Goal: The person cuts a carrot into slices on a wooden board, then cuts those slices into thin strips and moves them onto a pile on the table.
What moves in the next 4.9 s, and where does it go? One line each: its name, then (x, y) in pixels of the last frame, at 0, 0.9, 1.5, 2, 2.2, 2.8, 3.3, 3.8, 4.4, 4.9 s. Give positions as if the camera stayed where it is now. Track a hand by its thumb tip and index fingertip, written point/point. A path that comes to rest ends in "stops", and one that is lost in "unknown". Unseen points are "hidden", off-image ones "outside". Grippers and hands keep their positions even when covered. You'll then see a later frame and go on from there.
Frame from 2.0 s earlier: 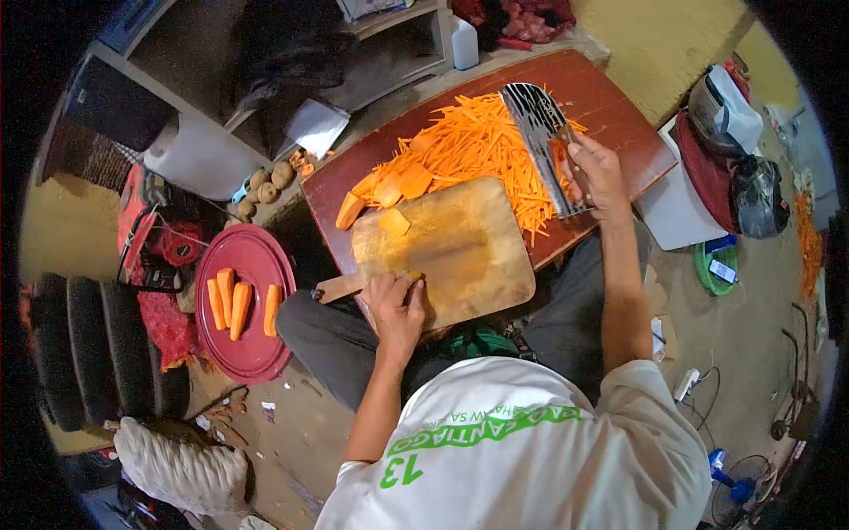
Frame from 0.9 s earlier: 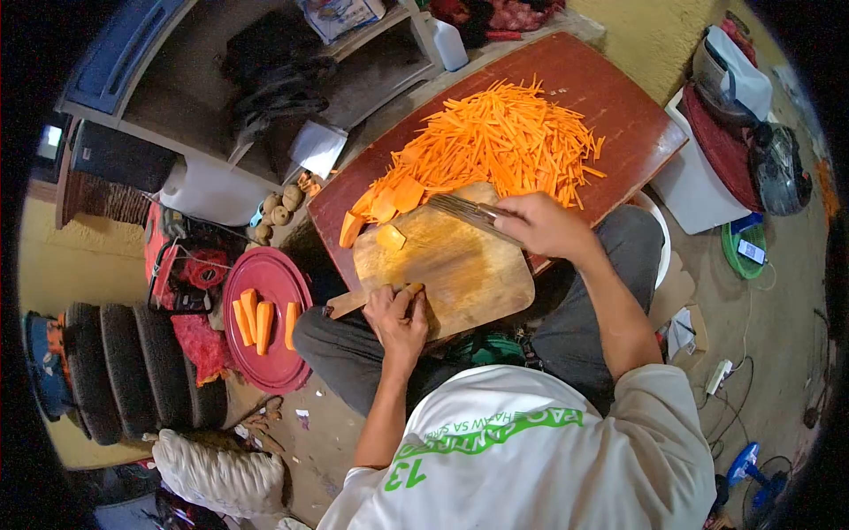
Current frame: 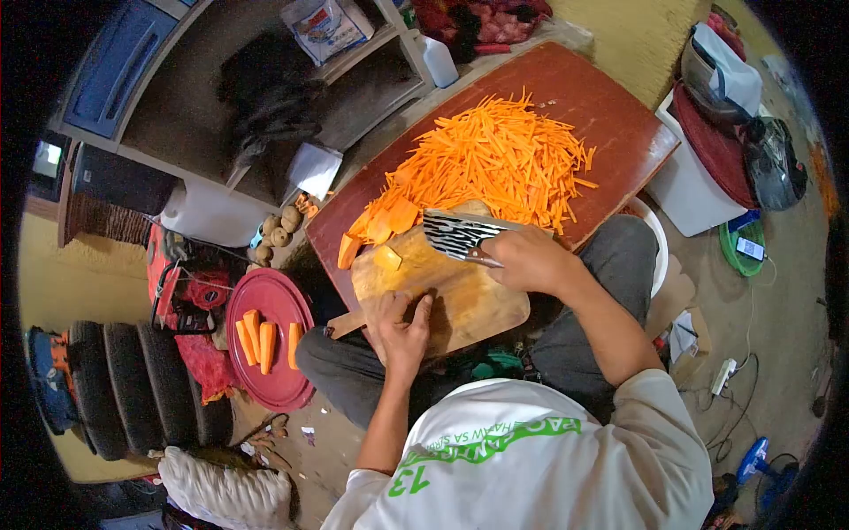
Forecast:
cleaver with striped blade: (463, 237) (467, 241) (457, 239) (456, 240) (456, 239) (458, 241) (458, 240) (459, 246) (441, 275) (431, 289)
small carrot slice: (386, 258) (393, 266) (399, 271) (404, 274) (407, 274) (411, 279) (409, 277) (406, 276) (420, 274) (423, 274)
left hand: (428, 302)/(420, 300) (406, 243)/(398, 224) (406, 276)/(391, 255) (412, 284)/(401, 272) (414, 286)/(403, 279) (408, 293)/(405, 271) (413, 281)/(405, 277) (399, 270)/(393, 255) (408, 296)/(414, 276) (411, 290)/(415, 276)
right hand: (490, 266)/(491, 255) (504, 282)/(504, 264) (491, 281)/(492, 261) (488, 283)/(487, 261) (489, 284)/(489, 260) (489, 285)/(488, 256) (488, 282)/(490, 259) (489, 288)/(487, 260) (467, 308)/(471, 289) (462, 318)/(446, 282)

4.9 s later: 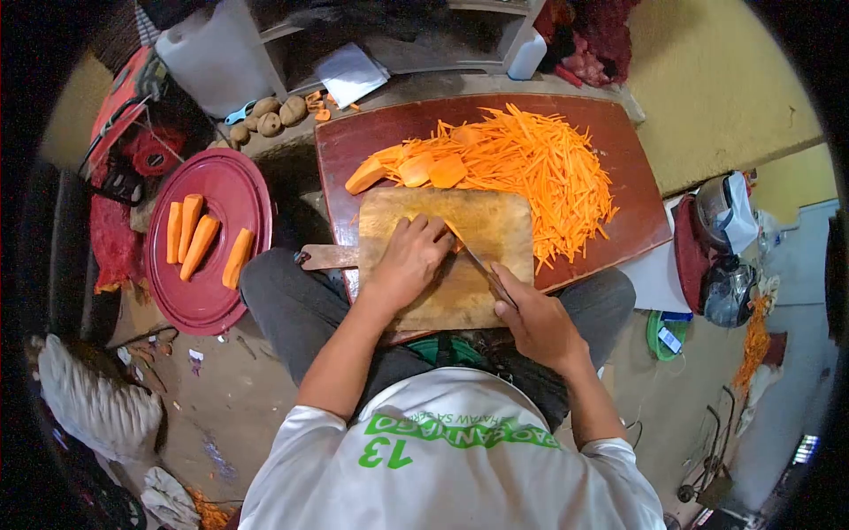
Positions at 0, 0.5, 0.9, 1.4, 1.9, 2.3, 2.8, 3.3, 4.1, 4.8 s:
cleaver with striped blade: (478, 264) (470, 246) (464, 241) (470, 250) (470, 253) (462, 247) (448, 235) (437, 223) (441, 233) (463, 235)
left hand: (437, 253)/(446, 240) (438, 256)/(446, 239) (444, 254)/(450, 242) (439, 257)/(448, 238) (437, 254)/(443, 236) (433, 257)/(440, 239) (431, 262)/(435, 241) (434, 261)/(435, 242) (425, 256)/(430, 239) (399, 225)/(397, 218)
right hand: (501, 305)/(498, 263) (488, 291)/(488, 250) (485, 282)/(482, 247) (489, 291)/(485, 258) (486, 291)/(482, 262) (484, 285)/(480, 260) (473, 273)/(468, 245) (464, 257)/(460, 226) (469, 266)/(466, 240) (495, 272)/(495, 247)

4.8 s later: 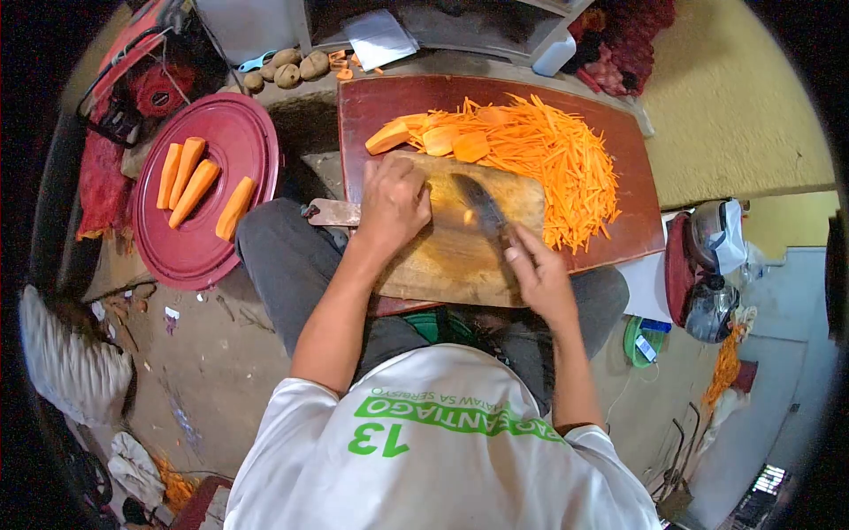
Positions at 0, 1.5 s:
cleaver with striped blade: (484, 209) (518, 203)
left hand: (421, 190)/(421, 182) (455, 218)/(471, 197)
right hand: (512, 250)/(513, 226) (532, 247)/(539, 218)

